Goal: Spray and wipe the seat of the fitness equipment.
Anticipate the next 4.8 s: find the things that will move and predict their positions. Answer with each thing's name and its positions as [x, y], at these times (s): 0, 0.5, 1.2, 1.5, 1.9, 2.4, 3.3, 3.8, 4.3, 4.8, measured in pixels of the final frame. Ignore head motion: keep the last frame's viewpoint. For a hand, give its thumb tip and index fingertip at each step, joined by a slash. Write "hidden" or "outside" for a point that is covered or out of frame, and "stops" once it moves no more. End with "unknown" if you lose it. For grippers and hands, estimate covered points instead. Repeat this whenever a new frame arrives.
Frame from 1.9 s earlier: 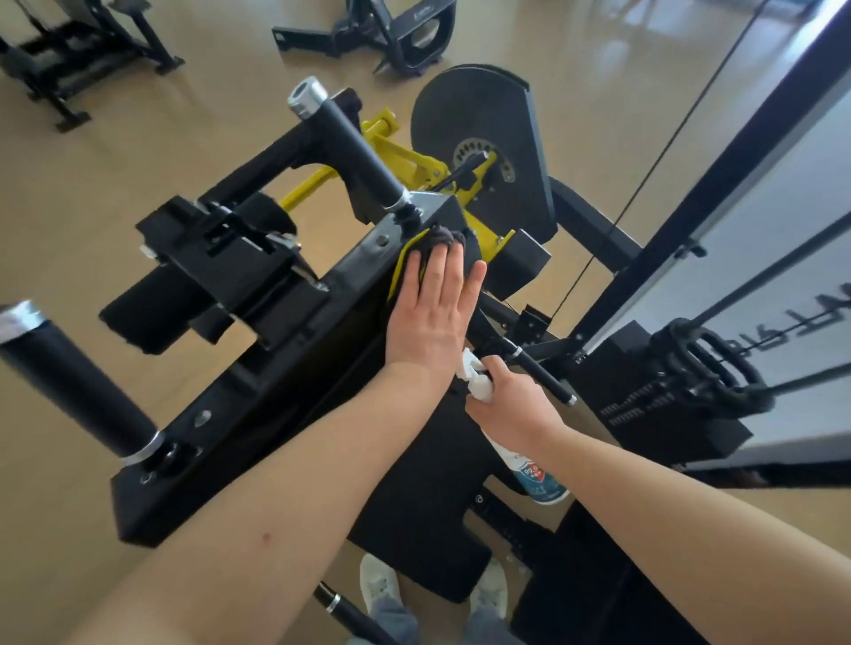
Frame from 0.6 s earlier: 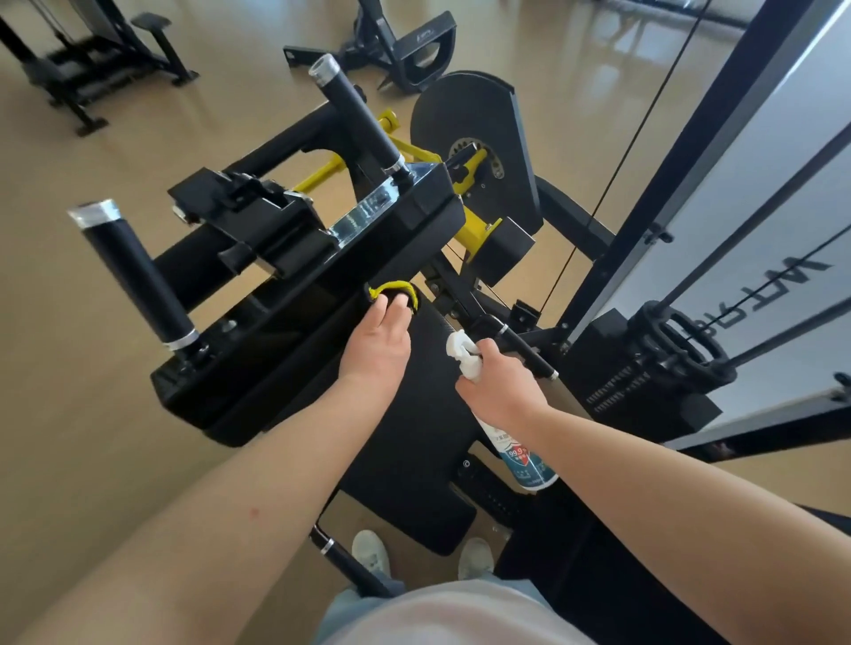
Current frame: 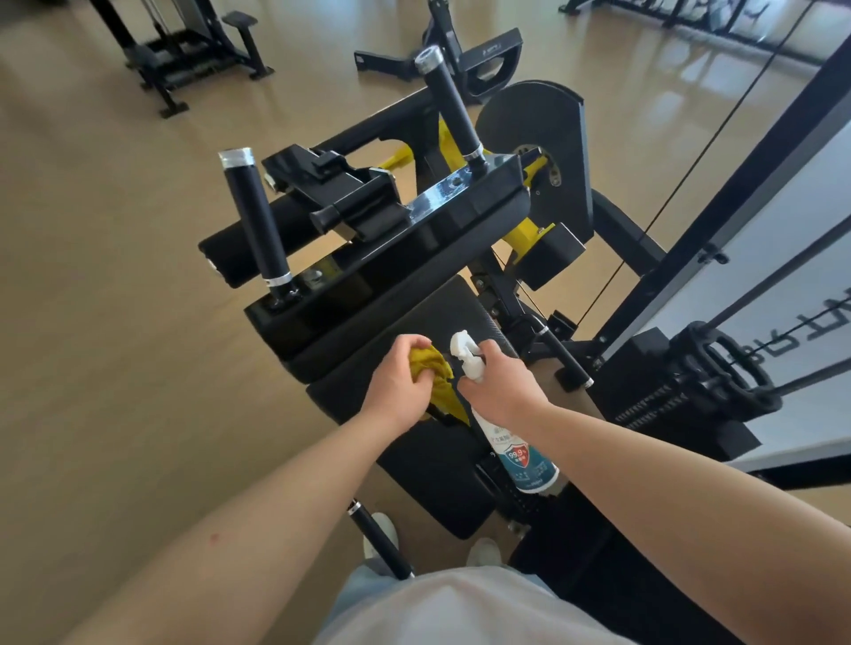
yellow and dark gray cleaning cloth: [435, 380] [335, 403] [385, 344] [427, 311] [491, 265] [475, 286] [324, 406] [312, 383] [367, 368] [352, 386]
white spray bottle with teal label: [508, 434] [465, 436] [473, 439] [500, 433] [526, 416] [523, 414] [453, 438] [455, 441] [406, 384] [381, 389]
left hand: [432, 363]/[428, 338] [300, 397]/[321, 385] [384, 316]/[387, 330] [430, 285]/[435, 293] [490, 236]/[497, 246] [459, 252]/[483, 274] [285, 392]/[318, 370] [294, 345]/[320, 324] [321, 334]/[351, 327] [322, 345]/[351, 340]
right hand: [464, 379]/[474, 349] [419, 387]/[429, 359] [425, 389]/[434, 367] [457, 382]/[467, 359] [494, 364]/[503, 345] [487, 363]/[497, 347] [407, 396]/[416, 375] [415, 396]/[424, 374] [390, 390]/[396, 348] [371, 395]/[378, 363]

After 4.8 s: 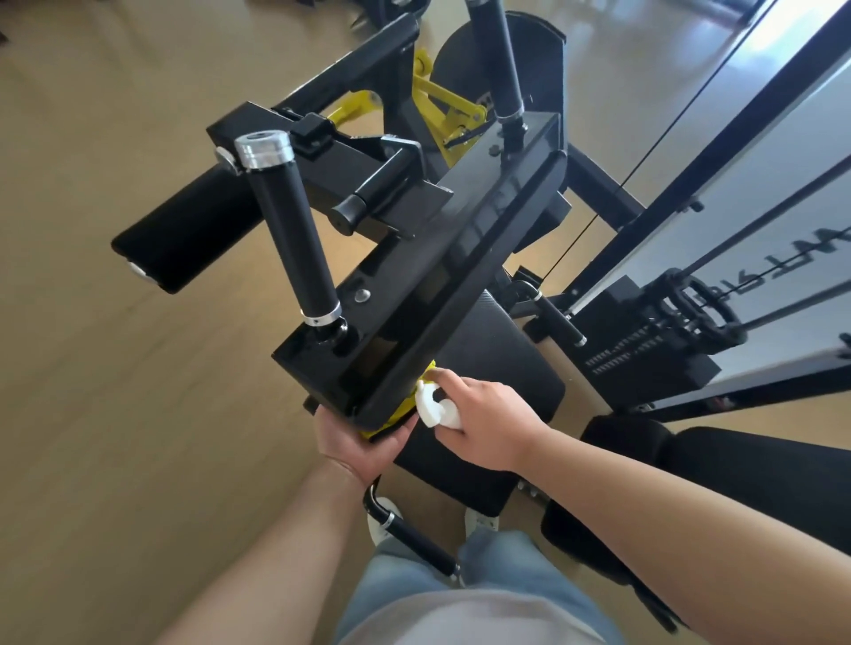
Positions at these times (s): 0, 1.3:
yellow and dark gray cleaning cloth: [400, 410] [537, 225]
white spray bottle with teal label: [441, 410] [573, 280]
left hand: [355, 369]/[384, 354] [506, 208]/[530, 200]
right hand: [434, 420]/[429, 380] [562, 286]/[564, 249]

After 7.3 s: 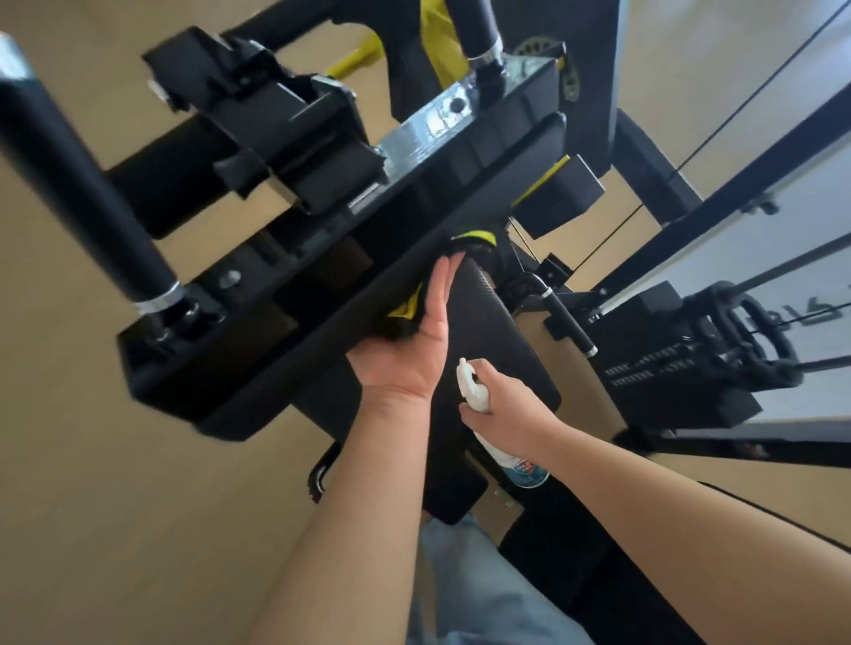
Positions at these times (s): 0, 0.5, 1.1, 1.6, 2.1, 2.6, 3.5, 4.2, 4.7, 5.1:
yellow and dark gray cleaning cloth: hidden [298, 410] [311, 510] [383, 493] [423, 505] [425, 439] [472, 391] [461, 415] [470, 430] [469, 426]
white spray bottle with teal label: [501, 438] [448, 508] [428, 589] [447, 571] [488, 505] [481, 486] [492, 433] [507, 453] [524, 476] [516, 463]
right hand: [463, 405]/[466, 364] [400, 469]/[408, 415] [397, 555]/[402, 486] [399, 537]/[402, 502] [451, 494]/[438, 421] [455, 467]/[450, 467] [484, 381]/[481, 375] [505, 405]/[516, 391] [523, 422]/[531, 427] [501, 420]/[501, 408]

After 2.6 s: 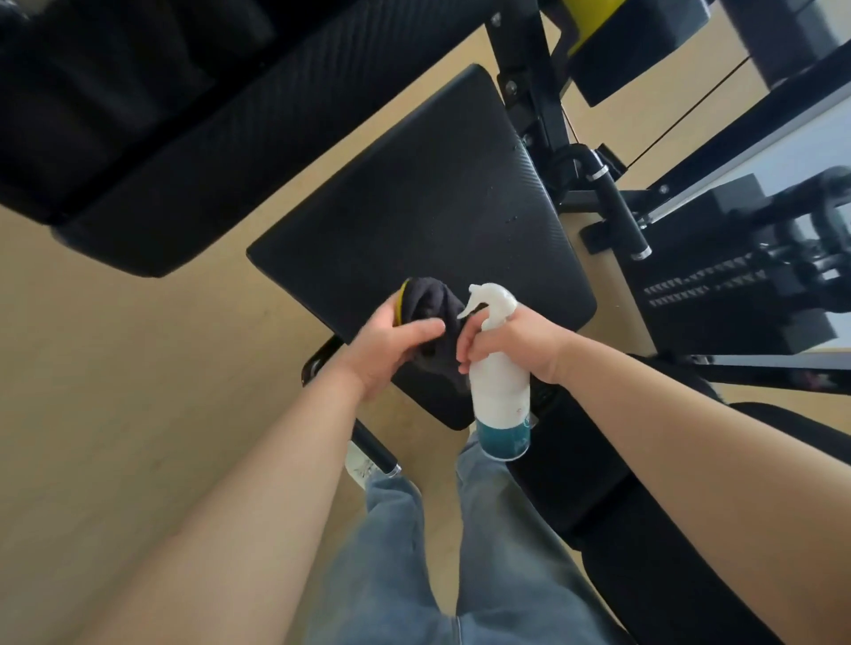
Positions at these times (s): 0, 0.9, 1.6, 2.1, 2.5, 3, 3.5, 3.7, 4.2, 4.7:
yellow and dark gray cleaning cloth: [433, 326] [496, 280] [480, 312] [489, 329] [488, 325] [483, 271] [473, 255] [470, 260] [518, 290] [571, 309]
white spray bottle with teal label: [499, 382] [516, 331] [529, 358] [544, 385] [538, 370] [531, 321] [522, 311] [516, 340] [538, 352] [613, 358]
left hand: [445, 322]/[442, 299] [531, 291]/[515, 289] [495, 291]/[464, 292] [501, 305]/[471, 304] [496, 292]/[473, 296] [490, 239]/[484, 245] [464, 210]/[467, 228] [452, 220]/[466, 233] [507, 252]/[504, 289] [604, 272]/[600, 285]
right hand: [469, 359]/[462, 358] [513, 267]/[509, 262] [533, 304]/[547, 291] [550, 326]/[559, 334] [526, 321]/[526, 309] [521, 274]/[518, 261] [526, 257]/[530, 257] [508, 283]/[511, 284] [538, 297]/[536, 277] [605, 306]/[583, 296]

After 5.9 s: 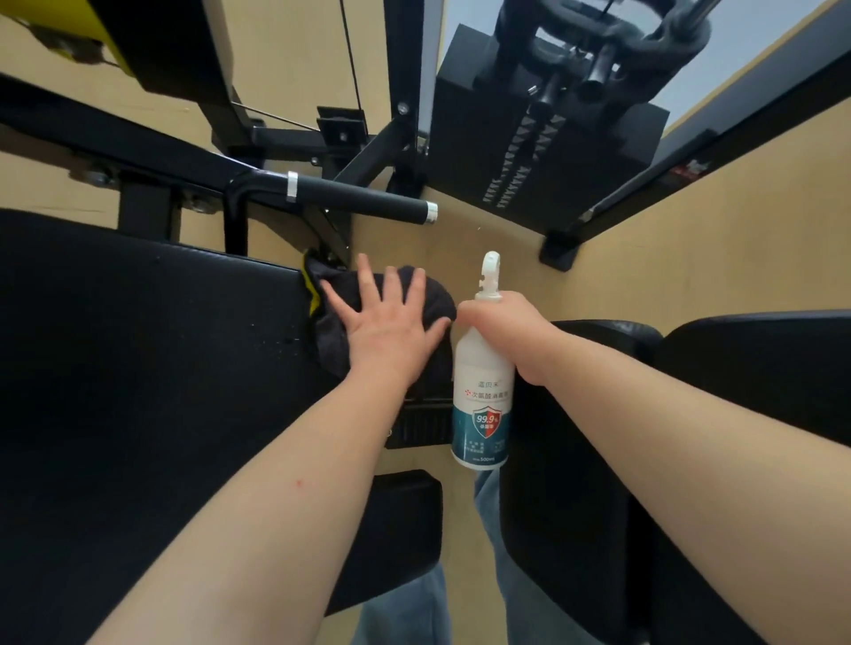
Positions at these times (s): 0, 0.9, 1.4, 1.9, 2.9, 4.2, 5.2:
yellow and dark gray cleaning cloth: [380, 319] [374, 325] [293, 365] [336, 319] [334, 383] [306, 401] [308, 424]
white spray bottle with teal label: [483, 378] [450, 399] [407, 379] [437, 395] [426, 413] [325, 321] [378, 376]
left hand: [448, 313]/[417, 262] [449, 331]/[433, 280] [369, 375]/[320, 317] [396, 331]/[390, 285] [378, 390]/[357, 340] [361, 411]/[342, 360] [365, 455]/[340, 394]
right hand: [460, 316]/[467, 317] [431, 348]/[446, 342] [389, 316]/[399, 321] [405, 317]/[413, 307] [358, 351]/[359, 339] [218, 308]/[234, 295] [259, 374]/[297, 361]

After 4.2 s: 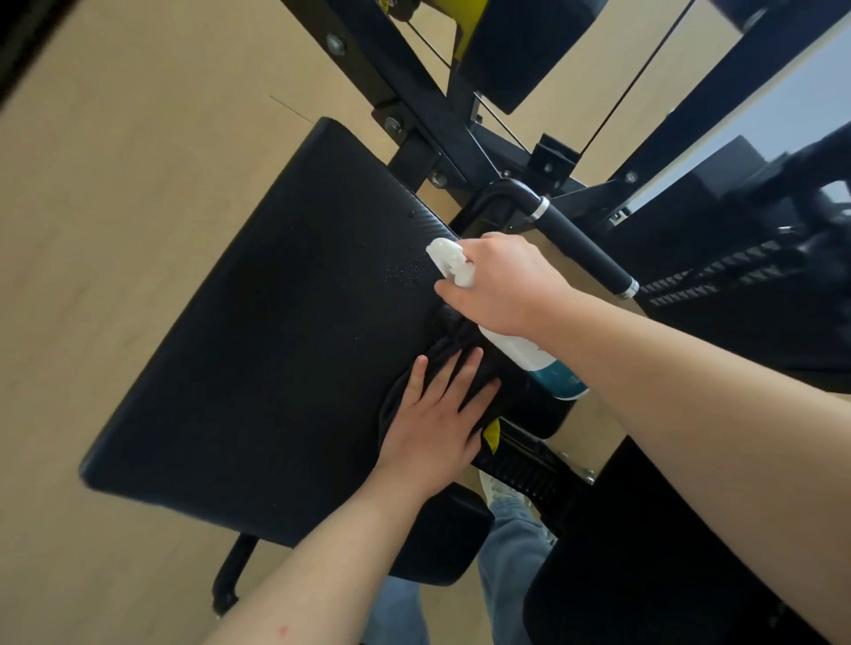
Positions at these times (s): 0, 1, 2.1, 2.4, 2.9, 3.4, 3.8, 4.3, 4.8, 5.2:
yellow and dark gray cleaning cloth: [441, 386] [434, 405] [481, 361] [437, 280] [429, 265] [319, 174] [413, 291] [347, 188] [346, 247] [344, 202]
white spray bottle with teal label: [516, 338] [541, 411] [587, 401] [582, 395] [569, 388] [528, 360] [533, 375] [517, 371] [502, 383] [503, 362]
left hand: [482, 422]/[490, 370] [464, 460]/[475, 398] [520, 416]/[541, 376] [479, 326]/[481, 262] [500, 316]/[491, 259] [395, 178]/[336, 107] [479, 340]/[463, 300] [417, 180]/[338, 101] [423, 255]/[347, 187] [400, 182]/[348, 128]
right hand: [441, 280]/[455, 275] [442, 350]/[479, 358] [516, 317]/[530, 326] [506, 319]/[516, 316] [501, 286]/[520, 315] [461, 288]/[467, 287] [460, 294]/[466, 297] [449, 296]/[450, 292] [432, 315]/[436, 310] [452, 296]/[441, 278]

